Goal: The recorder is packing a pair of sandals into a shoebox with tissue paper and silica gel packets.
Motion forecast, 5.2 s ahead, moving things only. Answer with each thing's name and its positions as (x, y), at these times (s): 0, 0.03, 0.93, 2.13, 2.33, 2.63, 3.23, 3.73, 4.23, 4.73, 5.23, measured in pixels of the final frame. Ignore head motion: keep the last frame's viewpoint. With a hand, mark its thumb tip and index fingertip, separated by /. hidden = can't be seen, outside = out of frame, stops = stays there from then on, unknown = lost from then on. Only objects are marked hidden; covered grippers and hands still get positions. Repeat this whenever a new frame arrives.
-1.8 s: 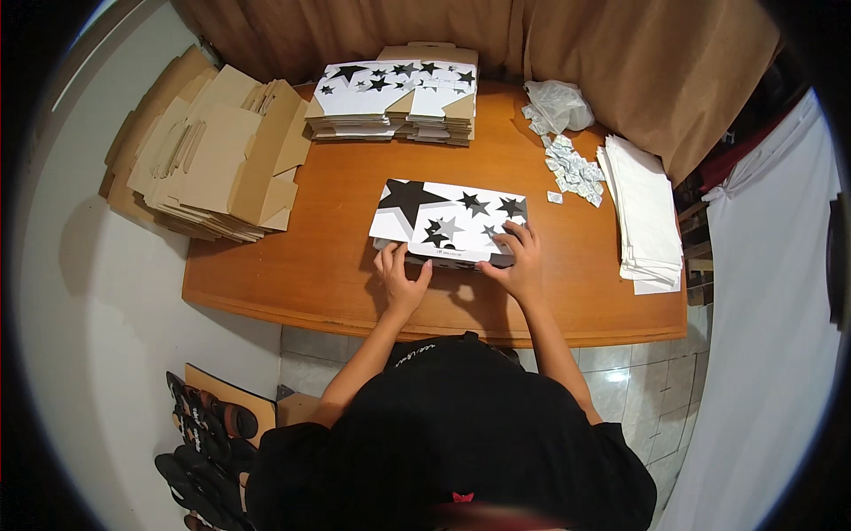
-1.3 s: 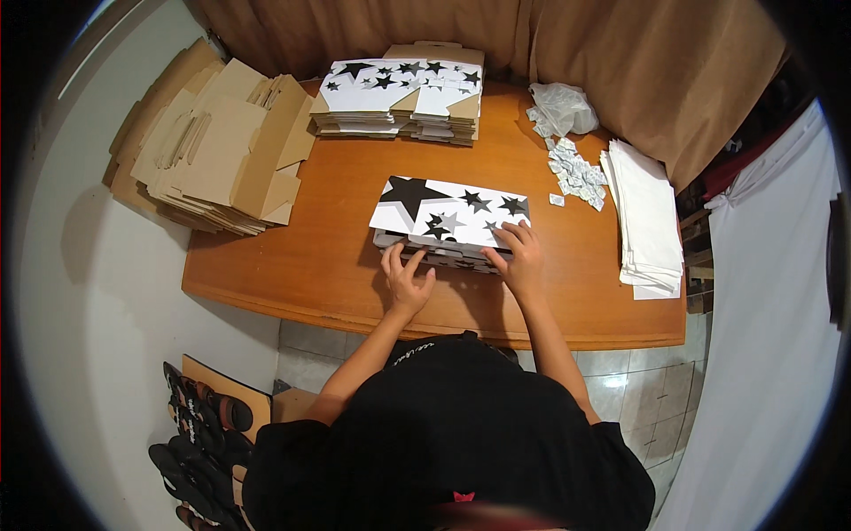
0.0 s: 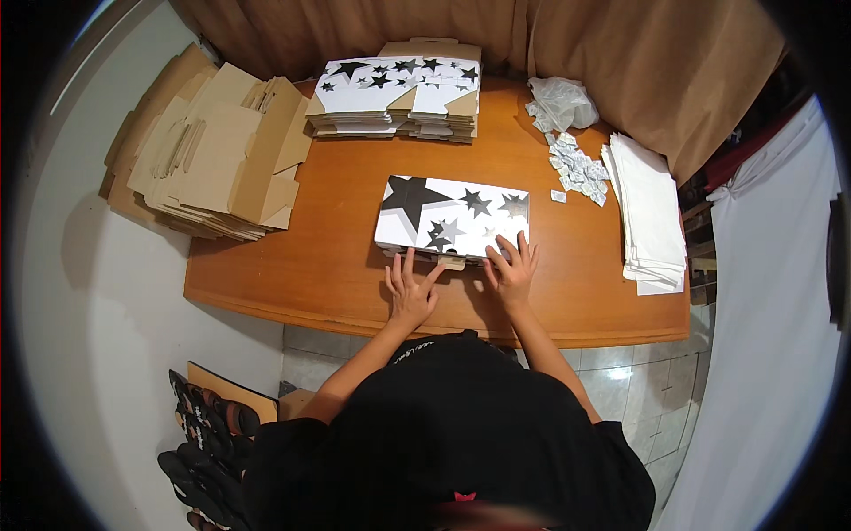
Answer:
star-patterned shoebox: (452, 218) (452, 217) (452, 218) (449, 227) (446, 258) (443, 274) (416, 361) (331, 510) outside (193, 517) (134, 522)
left hand: (433, 287)/(442, 265) (433, 286)/(442, 264) (434, 261)/(435, 256) (450, 253)/(434, 240) (422, 264)/(390, 255) (438, 316)/(417, 302) (396, 421)/(381, 384) outside/(329, 517) outside outside/(197, 527) (139, 525)/(134, 524)
right hand: (487, 260)/(489, 250) (487, 261)/(488, 251) (458, 271)/(456, 256) (503, 217)/(513, 205) (504, 256)/(518, 261) (489, 296)/(483, 285) (452, 414)/(459, 367) (404, 526)/(381, 502) outside (214, 520)/(194, 500) (134, 523)/(121, 514)

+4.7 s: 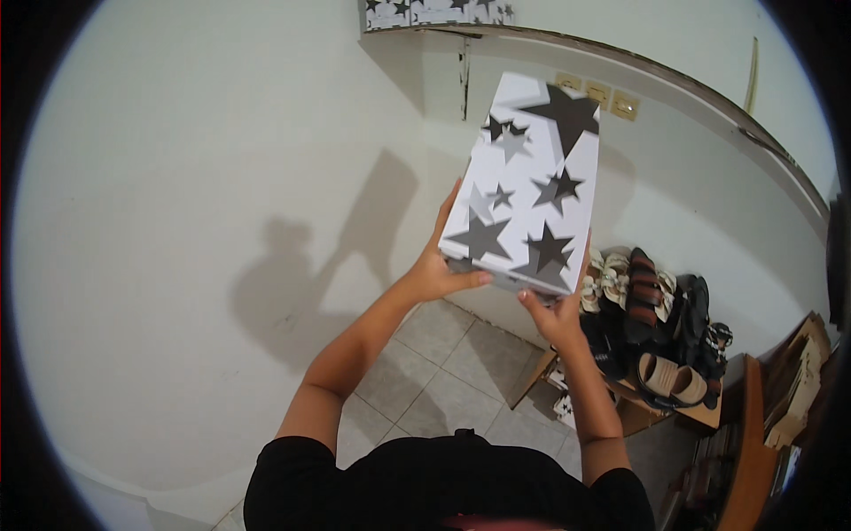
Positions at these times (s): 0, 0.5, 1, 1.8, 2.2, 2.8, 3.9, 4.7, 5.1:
star-patterned shoebox: (523, 183) outside hidden hidden hidden hidden hidden hidden hidden
left hand: (491, 251)/(464, 162) outside unknown
right hand: (521, 270)/(577, 223) outside unknown

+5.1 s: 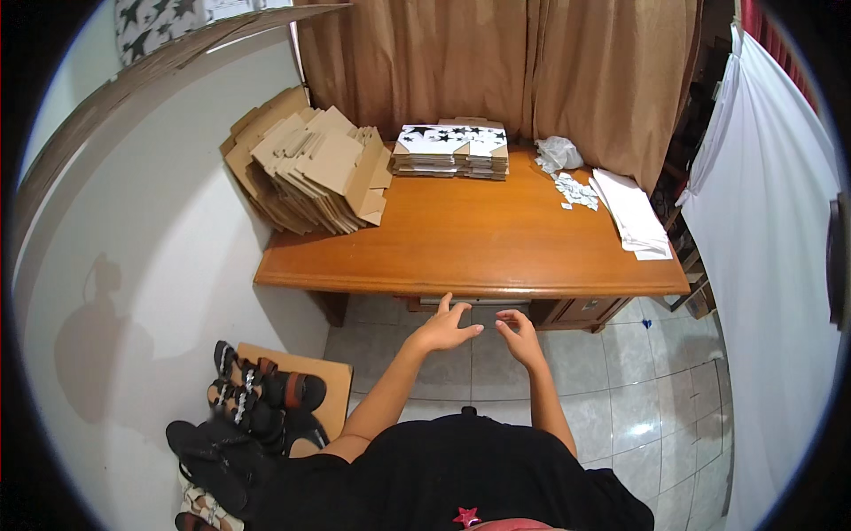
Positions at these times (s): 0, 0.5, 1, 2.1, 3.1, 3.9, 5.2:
star-patterned folding shoebox: (452, 138) (452, 138) (452, 138) (453, 129) (501, 162) (502, 196) (505, 222)
left hand: (480, 329)/(463, 305) (476, 247)/(464, 245) (454, 184)/(447, 174) (451, 155)/(449, 137) (479, 134)/(479, 131) (466, 174)/(468, 175) (492, 249)/(452, 219)
right hand: (497, 323)/(499, 314) (484, 218)/(486, 216) (481, 176)/(489, 170) (488, 139)/(495, 134) (534, 232)/(554, 226) (549, 234)/(551, 232) (541, 211)/(552, 192)

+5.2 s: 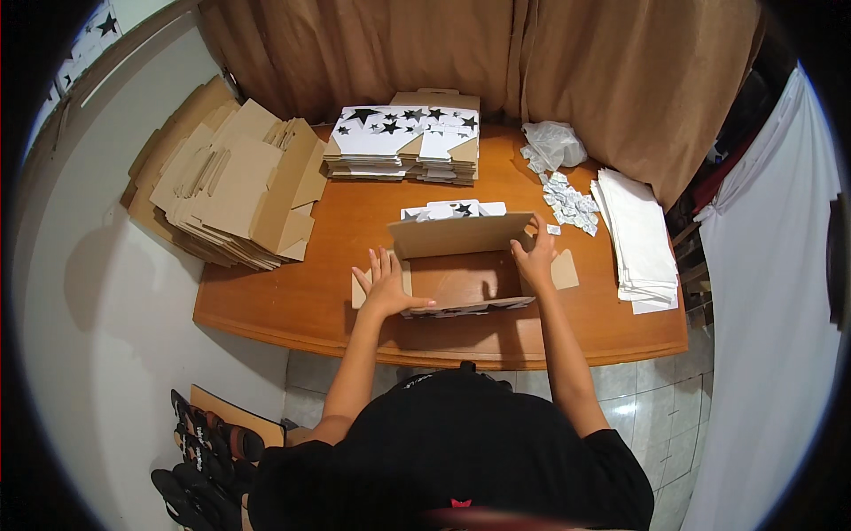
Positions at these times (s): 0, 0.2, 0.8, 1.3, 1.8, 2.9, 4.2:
star-patterned folding shoebox: (461, 259) (461, 260) (469, 262) (464, 276) (462, 276) (458, 274) (461, 264)
left hand: (433, 306)/(387, 255) (429, 313)/(388, 255) (437, 307)/(410, 248) (446, 336)/(445, 269) (447, 333)/(447, 271) (447, 317)/(436, 282) (436, 270)/(405, 247)
right hand: (517, 242)/(537, 215) (511, 259)/(521, 241) (518, 279)/(525, 260) (564, 269)/(549, 269) (502, 274)/(525, 244) (487, 270)/(513, 232) (497, 267)/(519, 236)

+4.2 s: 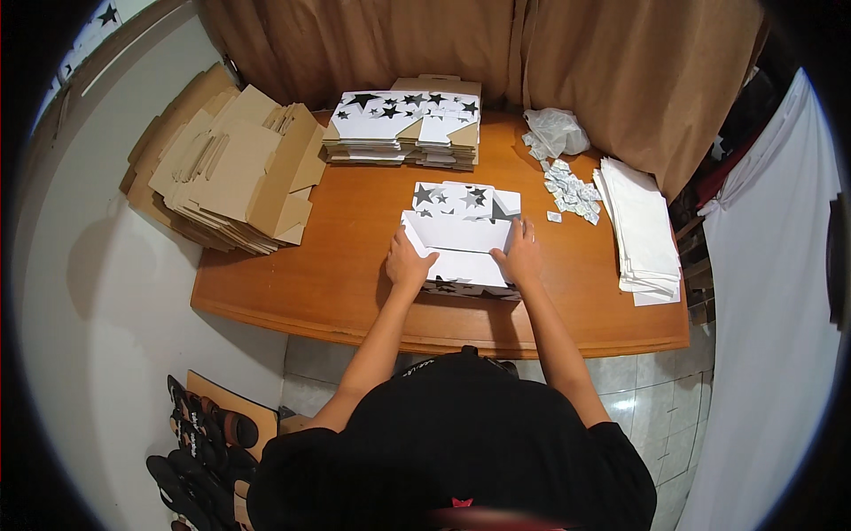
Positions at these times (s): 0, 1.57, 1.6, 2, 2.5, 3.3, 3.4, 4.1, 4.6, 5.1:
star-patterned folding shoebox: (460, 248) (394, 205) (393, 205) (394, 202) (383, 196) (378, 193) (381, 194) (415, 195) (480, 168) (480, 168)
left hand: (434, 254)/(403, 231) (464, 305)/(477, 276) (460, 304)/(470, 272) (383, 251)/(380, 231) (386, 254)/(383, 239) (380, 245)/(379, 241) (381, 242)/(380, 237) (385, 240)/(382, 224) (469, 252)/(458, 224) (575, 277)/(580, 262)
right hand: (497, 253)/(520, 221) (490, 252)/(484, 256) (491, 253)/(485, 256) (515, 255)/(516, 255) (478, 268)/(486, 257) (486, 268)/(489, 259) (492, 266)/(498, 253) (505, 270)/(506, 253) (552, 271)/(557, 263) (623, 275)/(635, 267)

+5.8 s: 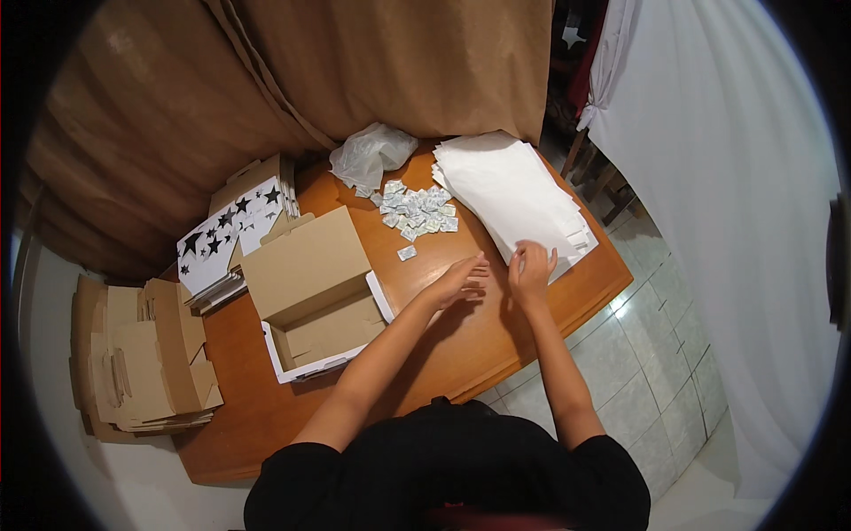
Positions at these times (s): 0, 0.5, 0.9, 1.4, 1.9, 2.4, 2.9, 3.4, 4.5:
white tissue paper sheet: (508, 202) (452, 277) (324, 295) (313, 308) (317, 303) (322, 300) (316, 301) (300, 311) (301, 383)
left hand: (483, 257)/(486, 264) (434, 291)/(437, 278) (311, 316)/(310, 297) (302, 335)/(290, 317) (347, 337)/(344, 322) (352, 339)/(342, 325) (344, 346)/(334, 340) (311, 359)/(309, 346) outside
right hand: (516, 257)/(518, 251) (424, 353)/(425, 348) (377, 348)/(379, 337) (328, 285)/(319, 267) (345, 283)/(334, 259) (351, 288)/(339, 262) (356, 295)/(347, 263) (353, 329)/(347, 301) (349, 520)/(341, 520)

